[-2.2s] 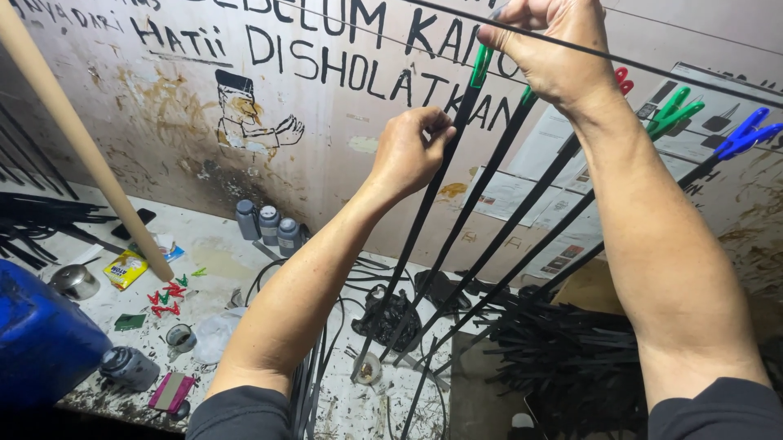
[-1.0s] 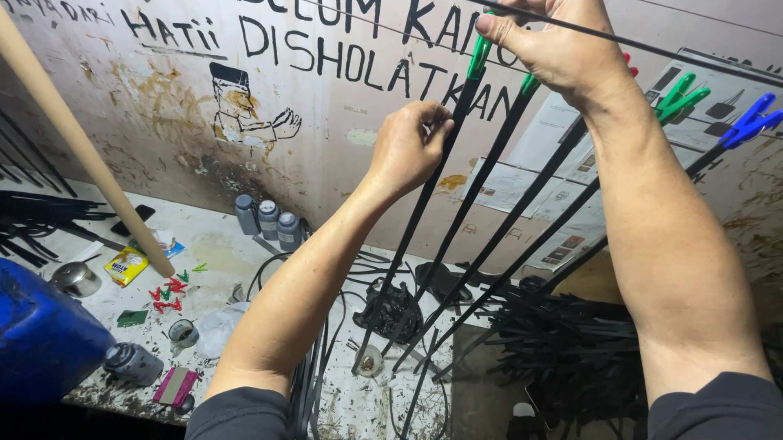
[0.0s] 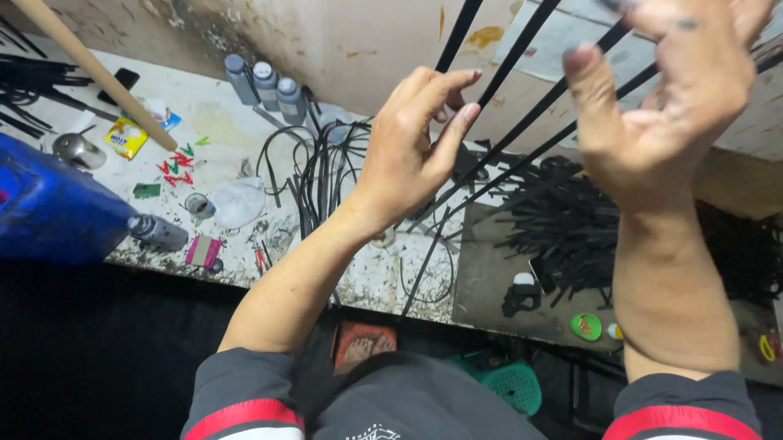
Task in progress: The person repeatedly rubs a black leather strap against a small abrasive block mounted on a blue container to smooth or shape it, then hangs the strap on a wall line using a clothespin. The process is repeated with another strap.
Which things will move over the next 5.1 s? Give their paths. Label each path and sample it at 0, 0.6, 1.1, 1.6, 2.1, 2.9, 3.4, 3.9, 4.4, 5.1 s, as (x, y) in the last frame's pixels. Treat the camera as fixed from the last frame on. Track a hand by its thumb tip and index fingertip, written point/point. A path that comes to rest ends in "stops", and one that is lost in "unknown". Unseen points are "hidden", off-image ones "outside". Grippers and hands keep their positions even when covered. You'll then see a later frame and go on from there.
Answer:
small translucent plastic cup: (381, 230) (381, 230) (381, 230) (381, 230) (381, 230) (381, 230) (380, 230) (381, 235) (437, 269) (497, 250)
left hand: (472, 109)/(478, 77) (418, 250)/(422, 241) (411, 319)/(415, 312) (371, 382)/(375, 376) (334, 393)/(337, 387) (301, 328)/(305, 323) (337, 291)/(340, 286) (357, 282)/(359, 278) (369, 288)/(372, 283) (365, 287)/(366, 283)
right hand: (571, 43)/(602, 20) (467, 268)/(468, 262) (425, 318)/(426, 314) (375, 398)/(376, 396) (356, 378)/(355, 377) (384, 263)/(391, 263) (386, 238)/(398, 241) (388, 248)/(394, 243) (443, 285)/(451, 282) (492, 263)/(499, 261)

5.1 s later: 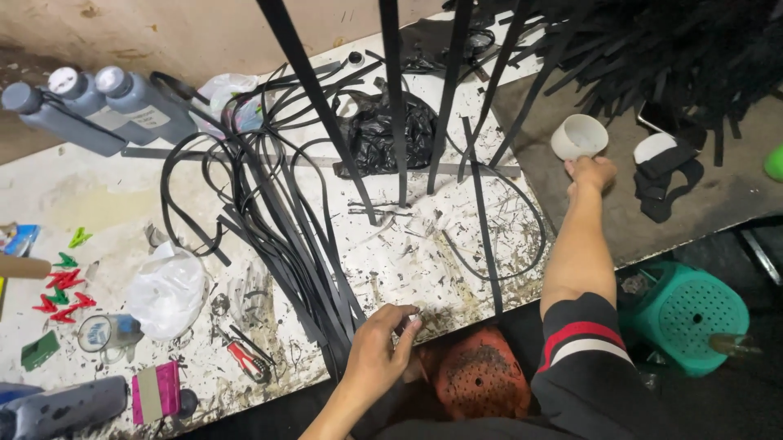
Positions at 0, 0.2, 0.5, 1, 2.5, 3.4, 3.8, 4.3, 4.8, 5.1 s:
left hand: (419, 323)/(416, 312) (404, 330)/(403, 317) (357, 370)/(361, 352) outside outside outside outside outside outside outside
right hand: (579, 162)/(587, 154) (572, 170)/(575, 169) (470, 253)/(470, 270) outside outside outside outside outside outside outside

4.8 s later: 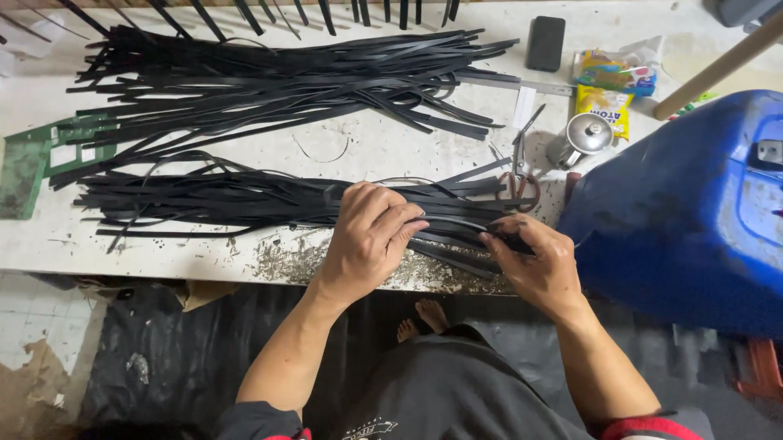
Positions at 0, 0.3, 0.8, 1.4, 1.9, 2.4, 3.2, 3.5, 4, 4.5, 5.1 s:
black leather strap: (453, 221) (463, 234) (482, 237) (626, 237) outside outside outside outside outside outside outside
left hand: (425, 223)/(420, 216) (440, 235)/(441, 218) (481, 248)/(487, 224) (575, 210)/(574, 199) outside outside outside outside outside outside outside
right hand: (487, 238)/(501, 239) (490, 242)/(501, 241) (492, 249)/(505, 239) (679, 291)/(693, 286) outside outside outside outside outside outside outside

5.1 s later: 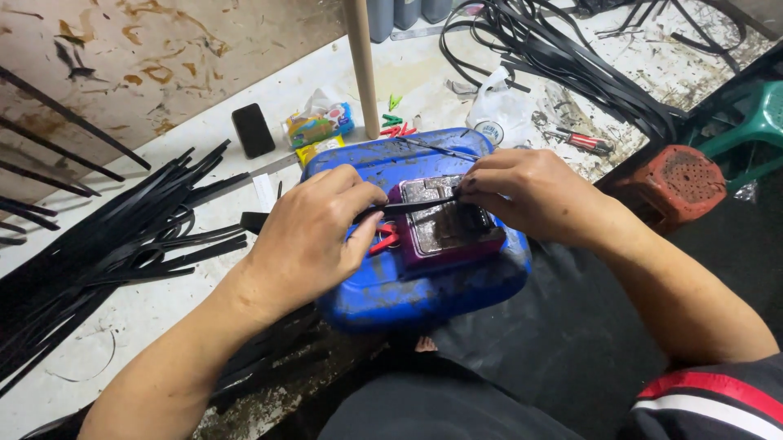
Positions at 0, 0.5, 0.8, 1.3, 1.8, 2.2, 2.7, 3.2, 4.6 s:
black leather strap: (418, 204) (427, 203) (450, 198) (477, 190) (474, 188) (479, 192) (475, 192) stops
left hand: (377, 218)/(379, 203) (392, 217)/(388, 214) (411, 211)/(407, 213) (436, 206)/(430, 203) (460, 201)/(455, 197) (446, 203)/(448, 204) (445, 202)/(446, 205) (447, 201)/(449, 204) (451, 201)/(453, 207)
right hand: (465, 197)/(469, 197) (477, 193)/(485, 200) (499, 191)/(503, 197) (523, 189)/(522, 187) (485, 188)/(489, 190) (509, 182)/(511, 186) (497, 189)/(503, 188) (491, 189)/(495, 188) (480, 190)/(486, 192)

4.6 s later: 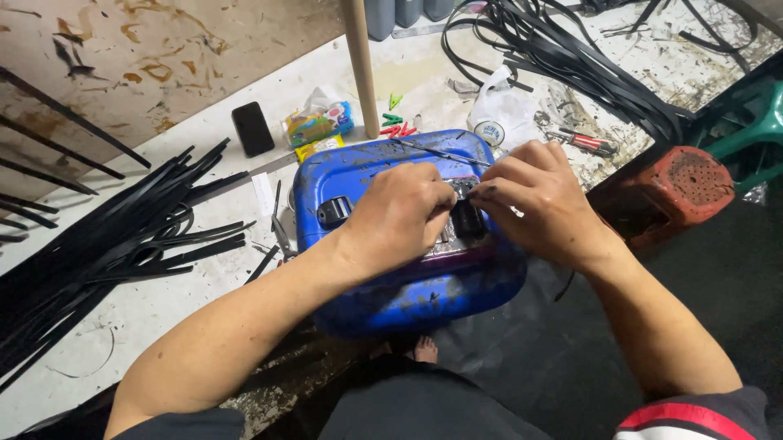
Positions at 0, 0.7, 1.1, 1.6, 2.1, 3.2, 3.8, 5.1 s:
right hand: (473, 196)/(480, 198) (507, 197)/(519, 195) (505, 197)/(514, 198) (510, 198)/(520, 202) (504, 201)/(510, 197) (478, 198)/(480, 198) (489, 203)/(495, 200) (481, 204)/(490, 204)

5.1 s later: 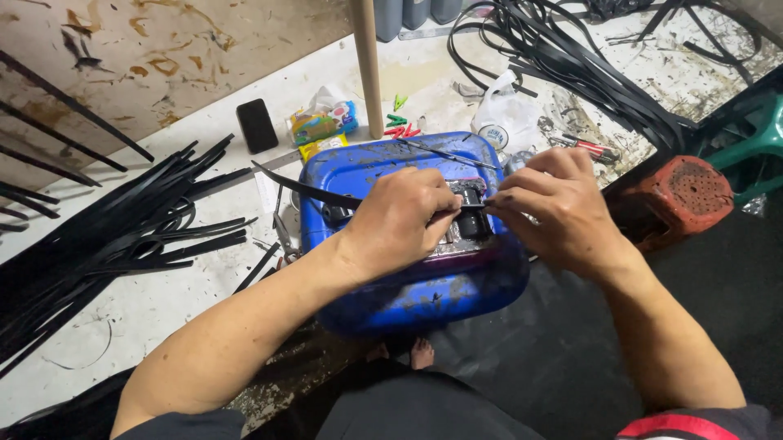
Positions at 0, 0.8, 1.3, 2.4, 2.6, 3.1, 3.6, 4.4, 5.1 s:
black leather strap: (472, 208) (468, 207) (469, 208) (483, 206) (470, 207) (474, 208) (478, 206) (507, 203) (517, 195)
left hand: (453, 214)/(457, 208) (451, 213)/(454, 212) (450, 214)/(453, 209) (451, 212)/(454, 207) (452, 214)/(457, 208) (456, 215)/(460, 207) (454, 215)/(460, 207) (446, 208)/(458, 212) (483, 202)/(489, 182)
right hand: (486, 207)/(495, 207) (481, 203)/(486, 208) (481, 207)/(493, 210) (514, 206)/(522, 204) (480, 202)/(491, 209) (489, 208)/(500, 209) (498, 205)/(508, 206) (538, 194)/(547, 206) (583, 177)/(585, 203)

